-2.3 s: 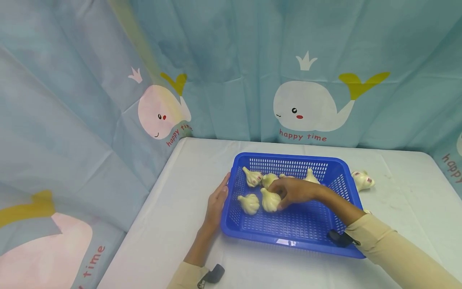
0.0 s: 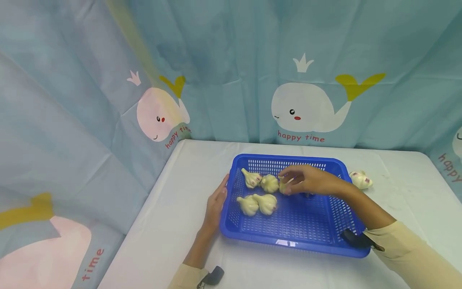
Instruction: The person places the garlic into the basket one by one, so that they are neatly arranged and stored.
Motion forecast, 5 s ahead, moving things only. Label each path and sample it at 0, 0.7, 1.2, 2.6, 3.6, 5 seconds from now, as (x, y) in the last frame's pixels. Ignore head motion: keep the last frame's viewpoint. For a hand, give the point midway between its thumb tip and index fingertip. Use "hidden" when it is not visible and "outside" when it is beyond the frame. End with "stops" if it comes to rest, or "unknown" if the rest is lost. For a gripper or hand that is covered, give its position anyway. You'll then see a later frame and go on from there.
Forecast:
white garlic bulb: (365, 214) (365, 214) (365, 214) (365, 214) (366, 216) (376, 209)
right hand: (278, 185) (305, 178) (332, 180) (362, 206) (355, 215) (372, 206)

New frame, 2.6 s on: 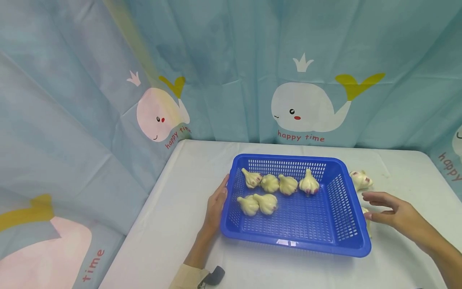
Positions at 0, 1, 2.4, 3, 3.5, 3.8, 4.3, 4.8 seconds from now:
white garlic bulb: (366, 216) (366, 216) (376, 208) (390, 199) (389, 188) (381, 180) (370, 170) (355, 164)
right hand: (362, 206) (355, 215) (373, 206) (380, 196) (380, 186) (376, 179) (369, 169) (356, 164)

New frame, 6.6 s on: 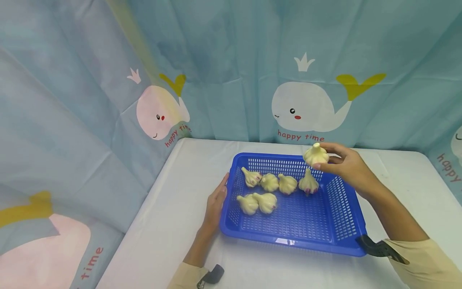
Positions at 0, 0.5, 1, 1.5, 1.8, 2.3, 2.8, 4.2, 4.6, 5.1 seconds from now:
white garlic bulb: (316, 157) (307, 162) (300, 172) (296, 178) (295, 182) (291, 188) (290, 192) (288, 203) stops
right hand: (313, 155) (303, 160) (295, 172) (293, 177) (291, 181) (289, 188) (287, 193) (286, 205) stops

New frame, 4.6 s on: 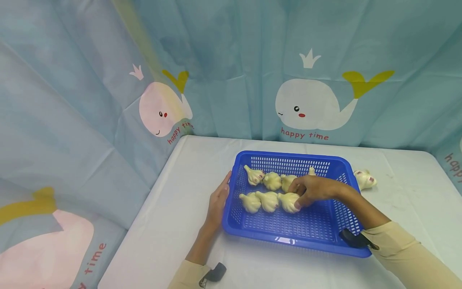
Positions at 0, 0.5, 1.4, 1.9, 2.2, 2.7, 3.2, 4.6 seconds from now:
right hand: (288, 204) (288, 202) (289, 204) (291, 198) (295, 188) (308, 174) (329, 168) (367, 167)

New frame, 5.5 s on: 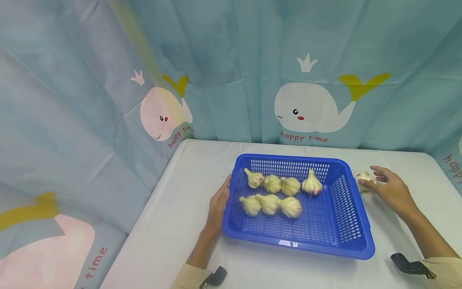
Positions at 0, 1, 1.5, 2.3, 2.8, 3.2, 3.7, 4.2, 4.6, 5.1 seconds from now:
white garlic bulb: (364, 181) (367, 184) (371, 190) (373, 191) (375, 193) (379, 193) (381, 189) (379, 182) (375, 177) (369, 172)
right hand: (368, 173) (366, 178) (368, 186) (369, 188) (372, 190) (376, 190) (380, 185) (378, 178) (376, 174) (368, 170)

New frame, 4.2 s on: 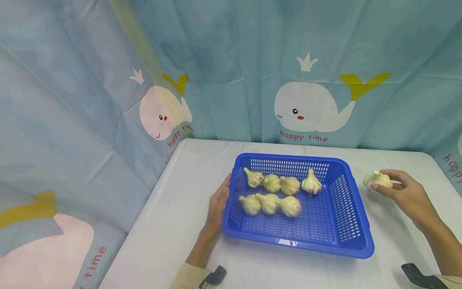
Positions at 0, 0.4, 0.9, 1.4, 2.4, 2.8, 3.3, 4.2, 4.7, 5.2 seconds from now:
white garlic bulb: (378, 181) (374, 176) (369, 172) (363, 167) (354, 159) (347, 155) (342, 150) (323, 155) (318, 161) (314, 169)
right hand: (378, 177) (375, 173) (368, 169) (364, 164) (354, 155) (348, 151) (343, 147) (322, 153) (316, 159) (312, 167)

